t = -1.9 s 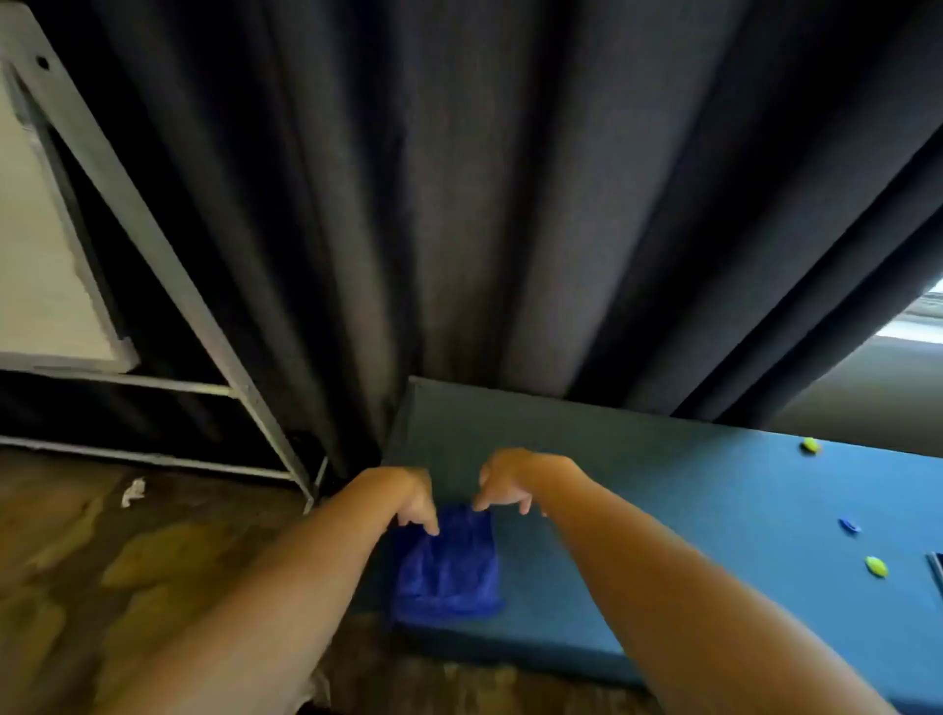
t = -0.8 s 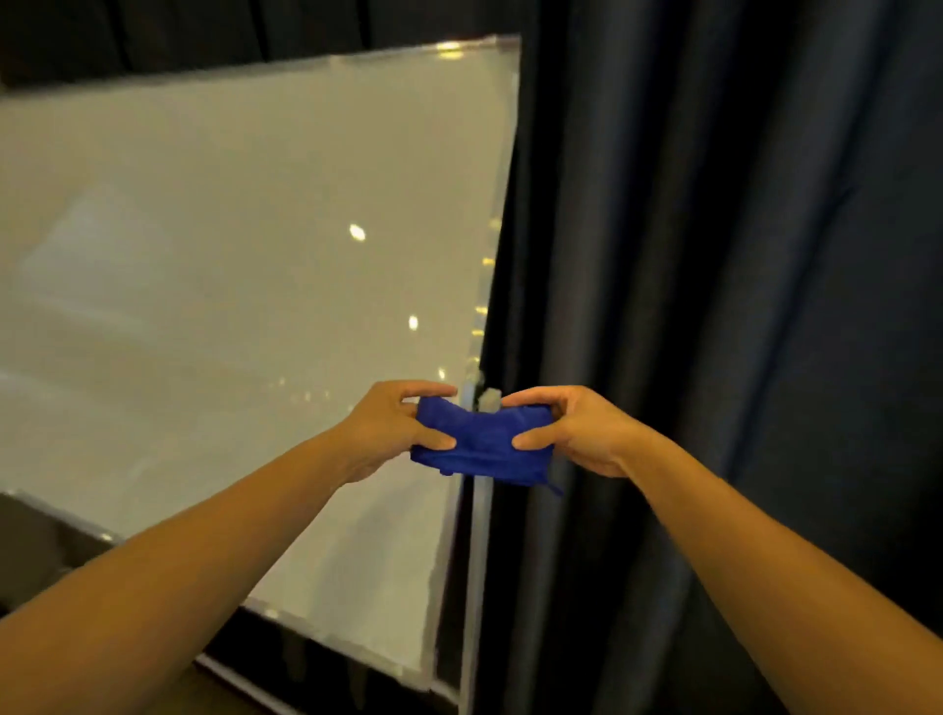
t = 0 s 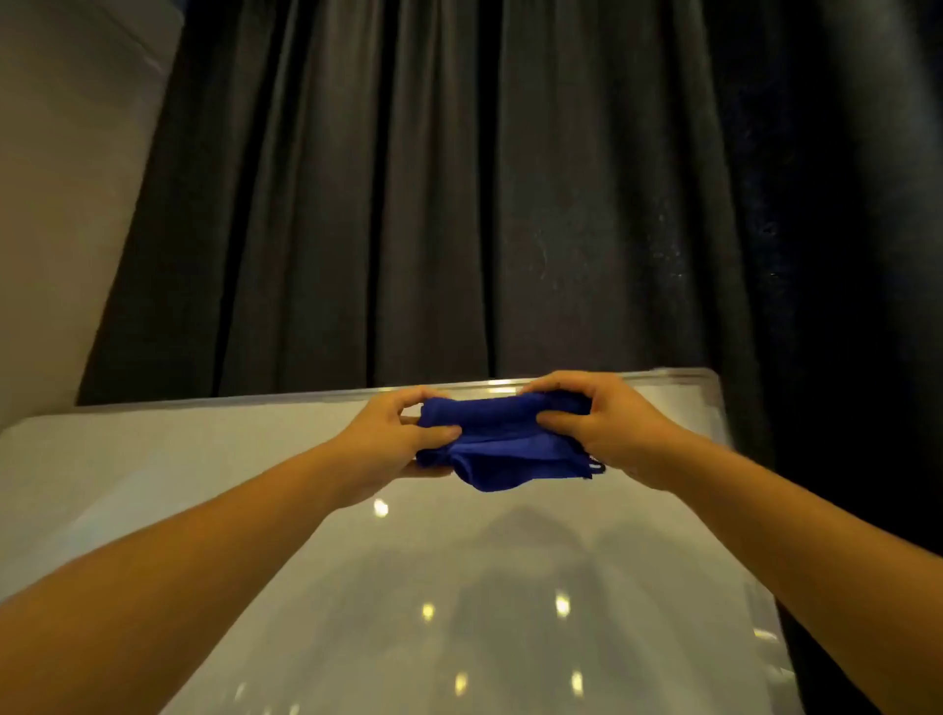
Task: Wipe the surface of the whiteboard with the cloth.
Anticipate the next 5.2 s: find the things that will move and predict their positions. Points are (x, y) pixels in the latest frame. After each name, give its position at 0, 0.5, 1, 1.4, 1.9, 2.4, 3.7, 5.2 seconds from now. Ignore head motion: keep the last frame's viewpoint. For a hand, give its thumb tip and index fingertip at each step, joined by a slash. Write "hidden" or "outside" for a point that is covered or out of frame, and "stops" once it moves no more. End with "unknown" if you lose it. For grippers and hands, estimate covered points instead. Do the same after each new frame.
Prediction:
blue cloth: (505, 438) (419, 379) (373, 386) (355, 394) (434, 400) (412, 401) (648, 499) outside
left hand: (459, 434)/(460, 413) (401, 384)/(402, 374) (376, 398)/(381, 372) (364, 429)/(372, 381) (386, 438)/(378, 383) (432, 439)/(409, 382) (623, 491)/(606, 408) outside
right hand: (542, 416)/(519, 399) (459, 357)/(443, 349) (375, 427)/(387, 376) (360, 421)/(376, 381) (427, 410)/(460, 375) (408, 421)/(426, 388) (611, 508)/(669, 479) outside

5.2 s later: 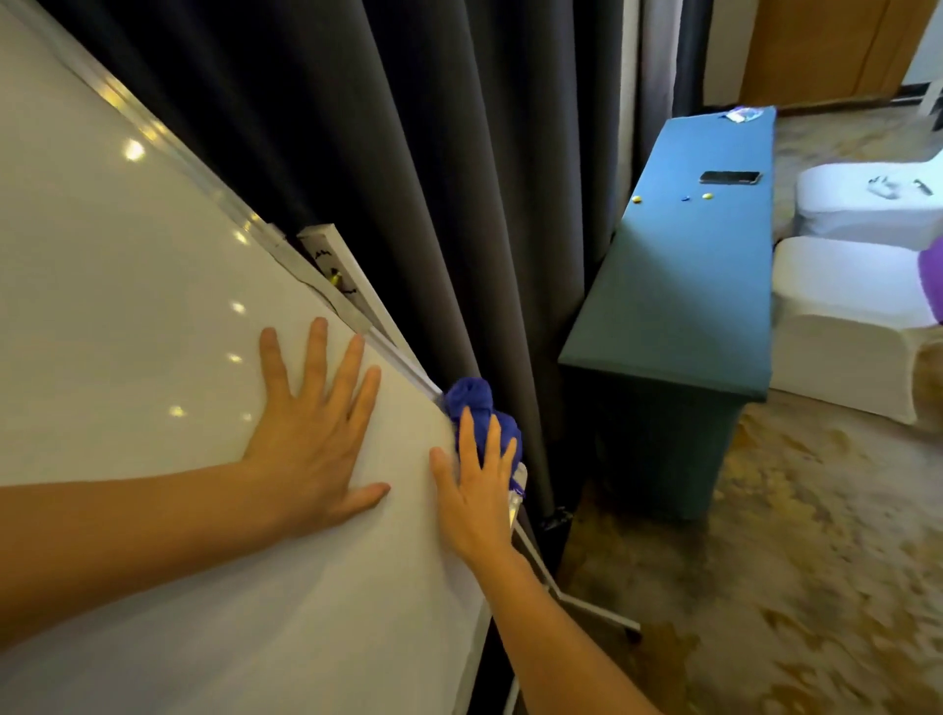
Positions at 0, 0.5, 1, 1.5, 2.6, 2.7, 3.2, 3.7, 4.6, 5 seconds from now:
blue cloth: (483, 422) (550, 470) (585, 497) (516, 412) (500, 439) (500, 447) (485, 538) (551, 667) outside (559, 680)
left hand: (394, 471)/(378, 353) (458, 516)/(464, 405) (497, 556)/(515, 445) (487, 537)/(484, 435) (488, 518)/(401, 539) (486, 529)/(406, 555) (541, 485)/(542, 568) (523, 471)/(540, 558) (494, 531)/(532, 596) (488, 536)/(533, 588)
right hand: (437, 450)/(473, 411) (513, 494)/(536, 457) (523, 539)/(568, 492) (483, 478)/(505, 407) (590, 482)/(525, 483) (588, 483)/(528, 493) (546, 527)/(524, 592) (572, 596)/(582, 666) (530, 666)/(560, 697) (546, 612)/(559, 637)

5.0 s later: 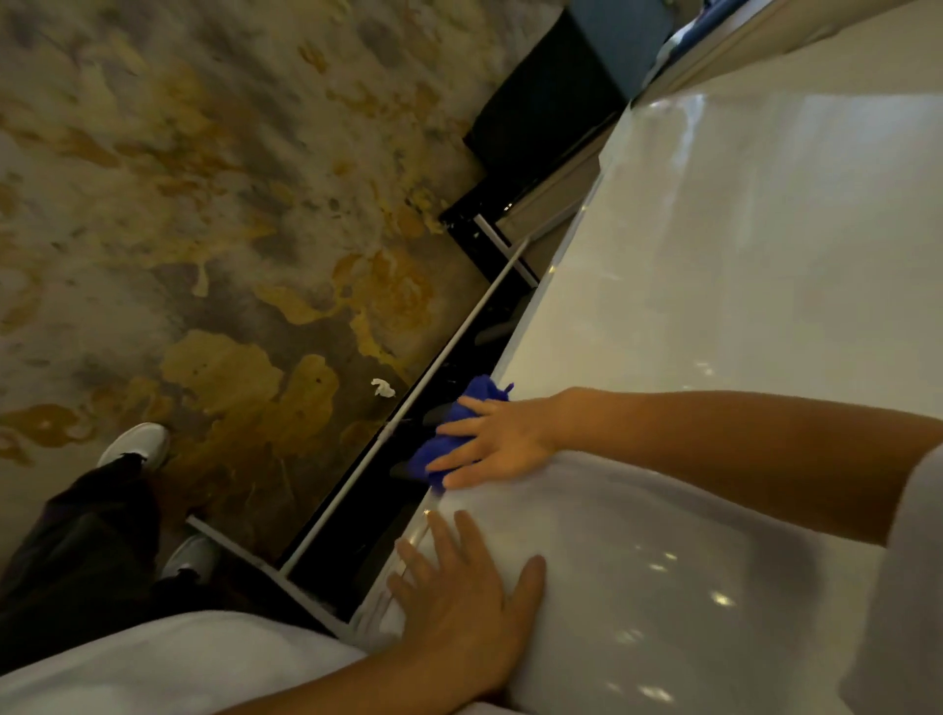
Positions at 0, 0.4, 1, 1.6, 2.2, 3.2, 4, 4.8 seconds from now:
blue cloth: (458, 432) (487, 384) (474, 407) (531, 304) (600, 202) (624, 172) (640, 141) (654, 125)
left hand: (535, 554)/(457, 510) (533, 554)/(462, 503) (526, 470)/(477, 442) (555, 352)/(524, 345) (585, 272)/(547, 270) (650, 197)/(622, 198) (669, 159)/(642, 174) (654, 137)/(643, 138)
right hand: (463, 481)/(433, 468) (501, 427)/(463, 420) (464, 460)/(443, 440) (510, 339)/(493, 326) (579, 220)/(576, 214) (612, 186)/(601, 190) (643, 141)/(629, 152) (652, 122)/(645, 132)

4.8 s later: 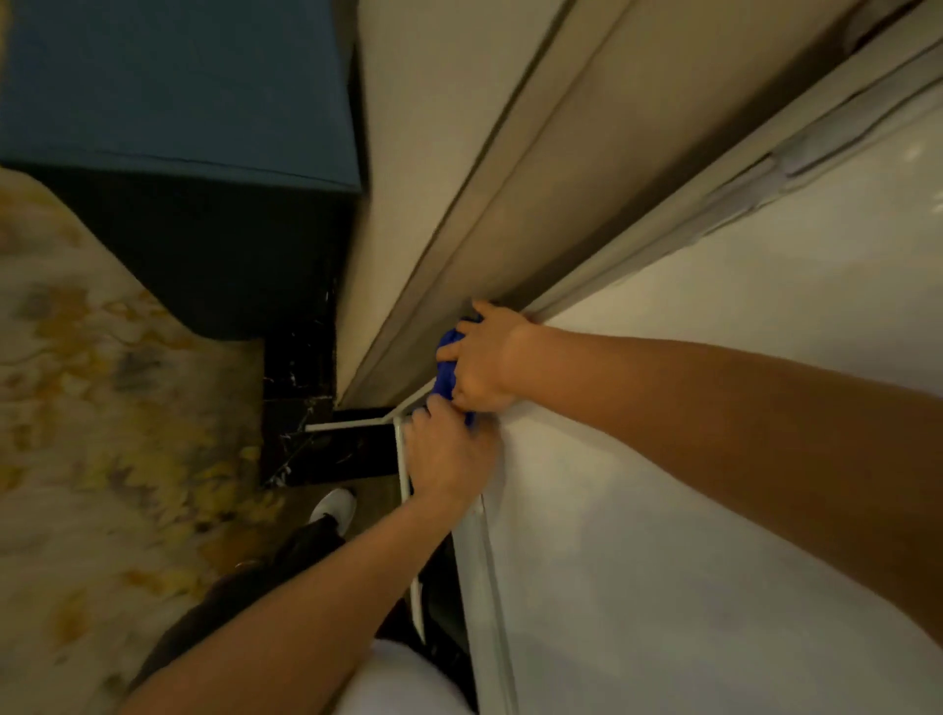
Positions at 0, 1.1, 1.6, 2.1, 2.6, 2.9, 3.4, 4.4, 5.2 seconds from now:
blue cloth: (454, 364) (437, 300) (433, 308) (665, 197) hidden outside (651, 260) outside hidden
left hand: (478, 417)/(452, 419) (409, 393)/(434, 395) (394, 345)/(412, 355) (609, 205)/(594, 229) unknown
right hand: (445, 397)/(444, 375) (353, 381)/(406, 314) (349, 332)/(403, 291) (541, 251)/(632, 192) unknown

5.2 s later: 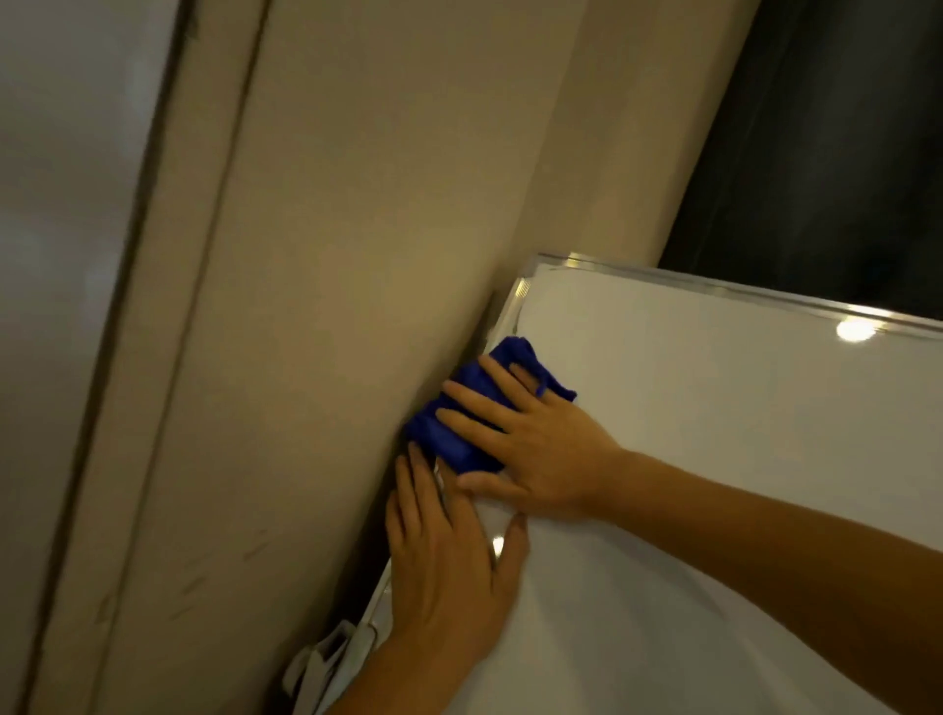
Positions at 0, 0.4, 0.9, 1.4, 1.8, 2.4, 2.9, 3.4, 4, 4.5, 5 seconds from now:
blue cloth: (486, 402) (545, 314) (911, 348) outside outside outside outside hidden hidden hidden hidden
left hand: (520, 517)/(441, 451) (532, 455)/(454, 392) (665, 337)/(619, 275) (932, 405)/(853, 320) outside outside outside unknown
right hand: (461, 483)/(443, 410) (503, 352)/(517, 288) (861, 361)/(888, 306) outside/(937, 320) outside outside outside outside unknown

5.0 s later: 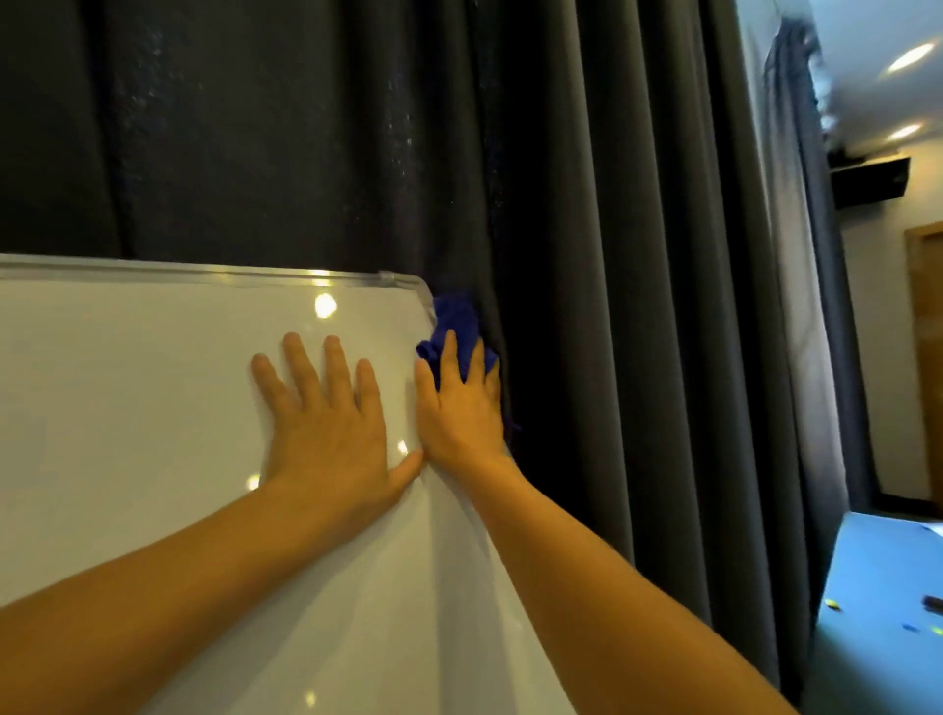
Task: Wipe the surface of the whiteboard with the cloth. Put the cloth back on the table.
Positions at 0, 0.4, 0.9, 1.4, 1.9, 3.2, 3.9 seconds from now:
blue cloth: (457, 341) (522, 459) (577, 598) outside outside hidden outside
left hand: (426, 435)/(355, 343) (447, 499)/(377, 388) (507, 676)/(453, 519) outside/(538, 626) outside unknown
right hand: (424, 364)/(454, 331) (485, 480)/(515, 450) (560, 623)/(562, 590) outside outside unknown

